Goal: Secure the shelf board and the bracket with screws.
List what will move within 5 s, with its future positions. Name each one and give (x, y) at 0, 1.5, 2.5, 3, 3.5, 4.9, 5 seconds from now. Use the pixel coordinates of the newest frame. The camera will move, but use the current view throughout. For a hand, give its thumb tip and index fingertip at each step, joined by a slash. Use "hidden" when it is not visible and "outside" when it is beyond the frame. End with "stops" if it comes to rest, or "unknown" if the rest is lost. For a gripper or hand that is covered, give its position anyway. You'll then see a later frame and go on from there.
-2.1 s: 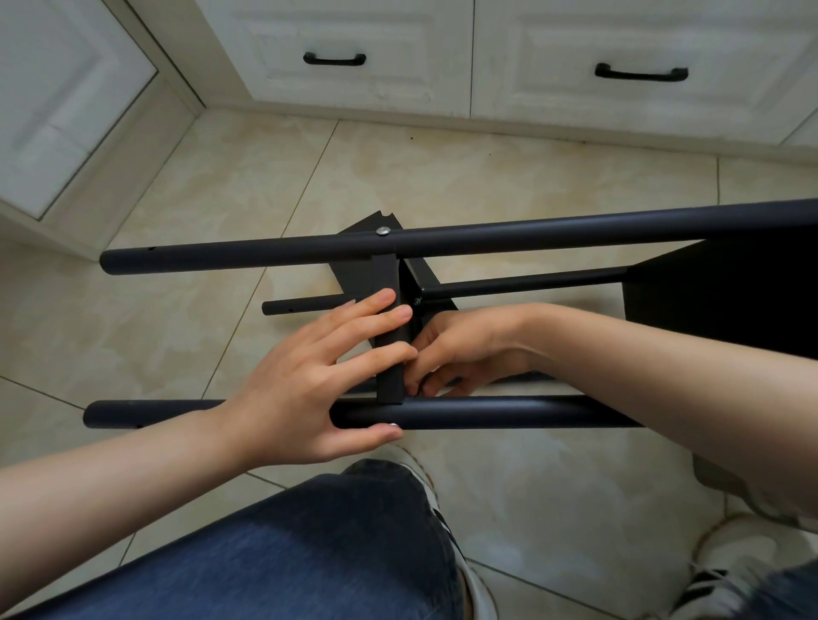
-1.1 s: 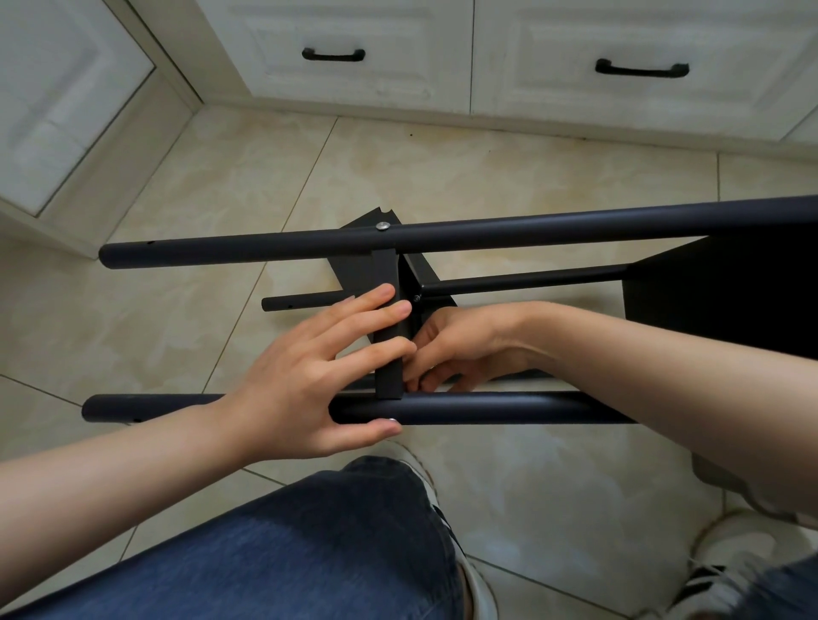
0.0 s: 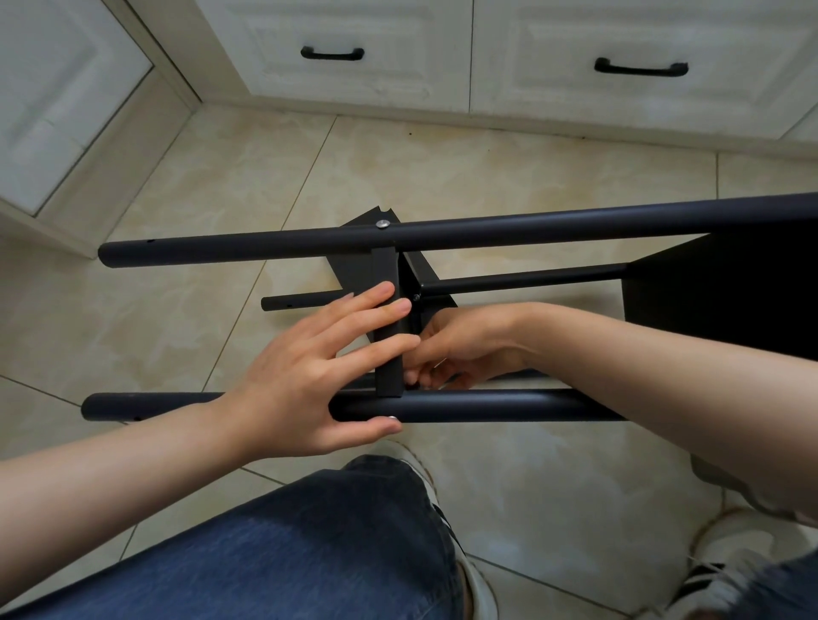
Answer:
black four-post shelf rack: (422, 307) (422, 294) (414, 294) (413, 297) (411, 288) (437, 161) (446, 161)
left hand: (404, 411)/(411, 332) (402, 403)/(411, 311) (354, 389)/(361, 403) (321, 364)/(301, 351) (312, 323)/(275, 307) outside outside
right hand: (391, 368)/(403, 386) (404, 363)/(402, 372) (467, 380)/(412, 367) (486, 369)/(460, 363) (511, 314)/(471, 306) (668, 237)/(670, 230) (682, 244)/(673, 221)

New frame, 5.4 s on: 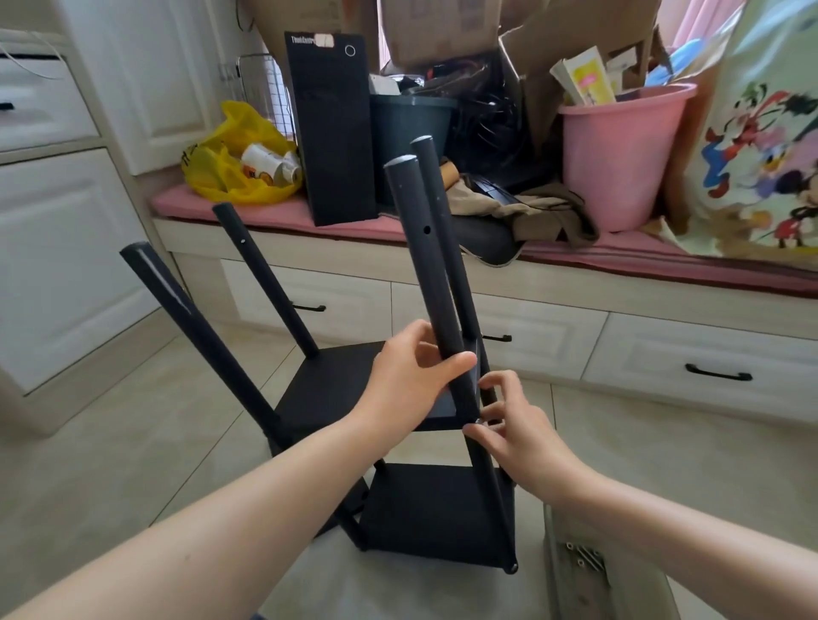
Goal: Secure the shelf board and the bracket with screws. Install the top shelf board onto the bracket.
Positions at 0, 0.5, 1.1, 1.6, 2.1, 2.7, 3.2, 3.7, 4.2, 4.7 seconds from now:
black four-post shelf rack: (358, 387) (419, 389) (454, 395) (483, 403) (490, 402) (501, 413) stops
black notched shelf board: (324, 478) (324, 478) (324, 478) (324, 478) (324, 478) (324, 478) (324, 478) (324, 478) (258, 452) (215, 454)
left hand: (471, 351)/(461, 341) (399, 449)/(414, 393) (421, 441)/(455, 394) (453, 465)/(488, 404) (451, 469)/(469, 432) (304, 553)/(314, 544) (287, 544)/(288, 528) (316, 534)/(290, 512) (291, 525)/(264, 530) (260, 502)/(256, 515)
right hand: (463, 422)/(476, 390) (526, 431)/(515, 399) (572, 443)/(561, 404) (610, 461)/(601, 427) (618, 484)/(615, 494) (402, 527)/(410, 530) (340, 521)/(348, 512) (351, 504)/(373, 487) (329, 518)/(355, 513) (309, 495)/(312, 494)

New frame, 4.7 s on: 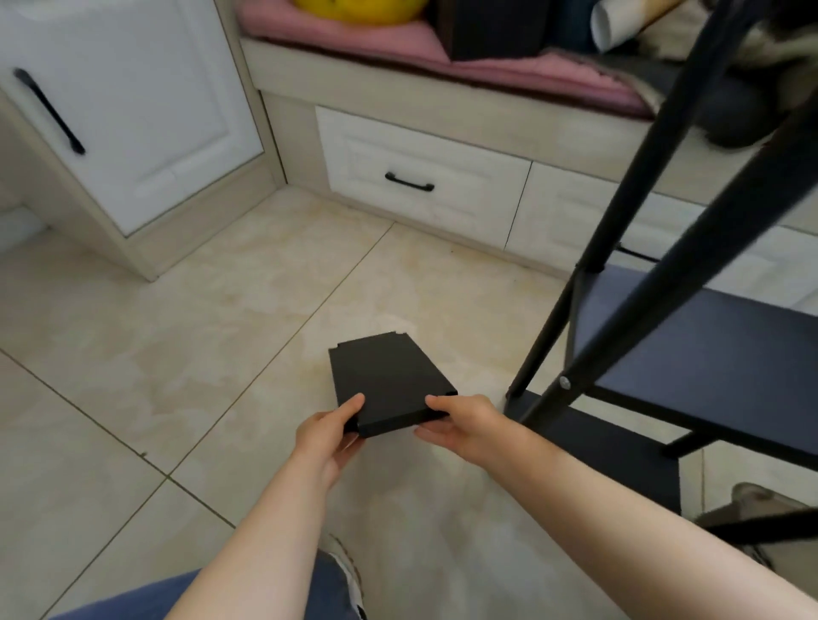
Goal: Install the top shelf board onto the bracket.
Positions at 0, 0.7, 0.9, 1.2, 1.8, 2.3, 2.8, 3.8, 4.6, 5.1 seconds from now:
black notched shelf board: (387, 380) (438, 319) (521, 367) (619, 367) outside outside outside outside outside outside
left hand: (365, 401)/(358, 412) (259, 278)/(213, 238) (301, 285)/(317, 233) (343, 278)/(357, 233) unknown
right hand: (422, 407)/(425, 407) (690, 363)/(673, 277) outside outside unknown

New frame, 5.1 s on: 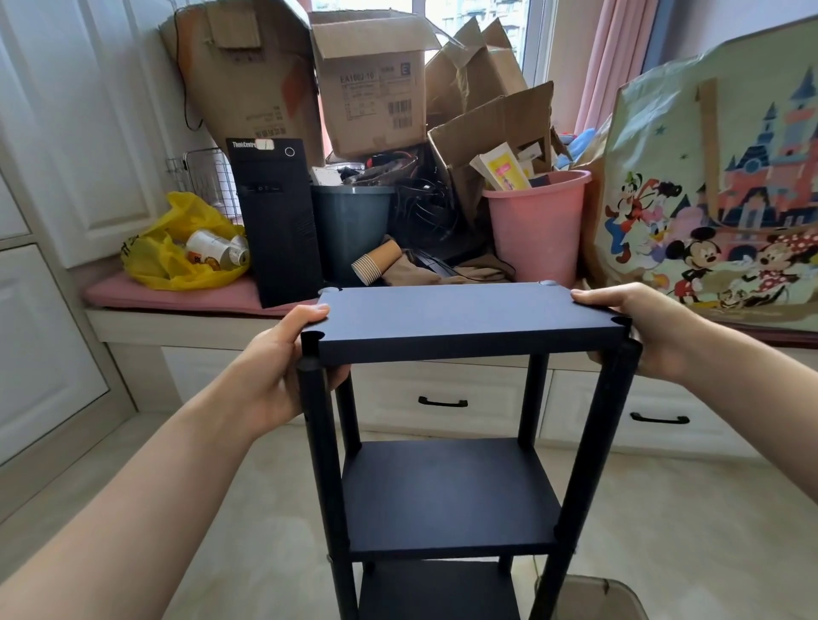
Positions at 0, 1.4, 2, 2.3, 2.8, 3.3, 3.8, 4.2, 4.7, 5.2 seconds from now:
black four-post shelf rack: (450, 496) (450, 496) (450, 496) (450, 496) (437, 486) (426, 486) (406, 503) (407, 504) (407, 502) (409, 494)
black notched shelf board: (458, 316) (457, 321) (451, 333) (452, 336) (433, 329) (407, 327) stops
left hand: (336, 305)/(345, 324) (337, 309)/(351, 326) (336, 320)/(344, 339) (335, 321)/(347, 336) (326, 321)/(333, 336) (356, 342)/(374, 355) (378, 359)/(393, 346) (382, 360)/(387, 339) (378, 362)/(386, 344) (358, 352)/(367, 342)
right hand: (563, 298)/(562, 311) (565, 304)/(556, 317) (559, 321)/(550, 335) (558, 323)/(557, 341) (589, 329)/(569, 336) (475, 349)/(455, 382) (418, 364)/(397, 358) (421, 373)/(399, 359) (421, 374)/(397, 363) (454, 353)/(445, 342)

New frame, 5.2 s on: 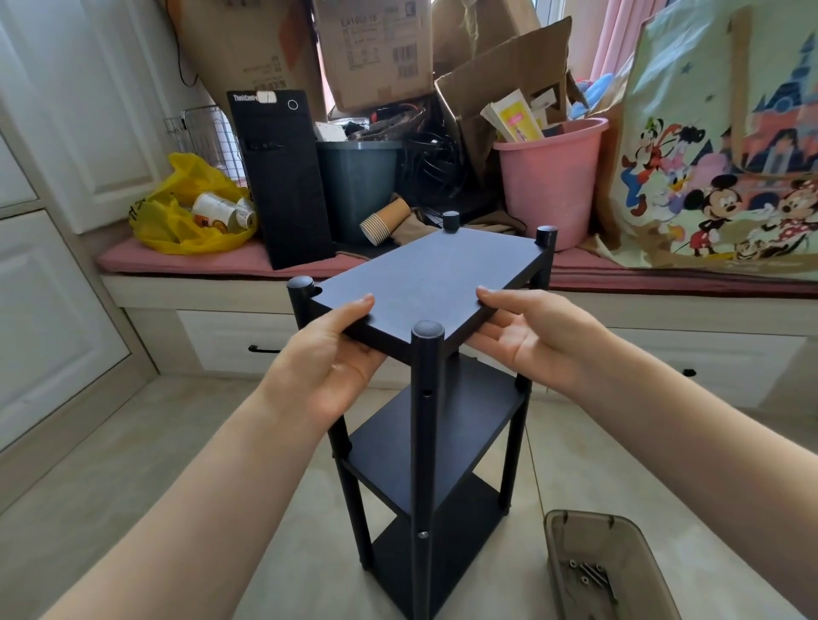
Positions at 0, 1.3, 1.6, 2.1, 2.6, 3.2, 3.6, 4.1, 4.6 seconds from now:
black notched shelf board: (428, 279) (429, 287) (430, 290) (432, 298) (428, 296) (429, 300) (435, 306) (434, 305) (412, 299)
left hand: (379, 299)/(386, 291) (376, 313)/(380, 303) (376, 314)/(382, 302) (388, 317)/(393, 310) (382, 319)/(387, 308) (385, 327)/(398, 322) (395, 334)/(414, 330) (434, 362)/(457, 355) (453, 356)/(462, 337)
right hand: (472, 300)/(462, 290) (465, 312)/(461, 295) (509, 264)/(501, 282) (516, 268)/(505, 275) (508, 267)/(500, 274) (476, 304)/(471, 308) (466, 344)/(455, 335) (472, 338)/(468, 334) (466, 311)/(462, 312)

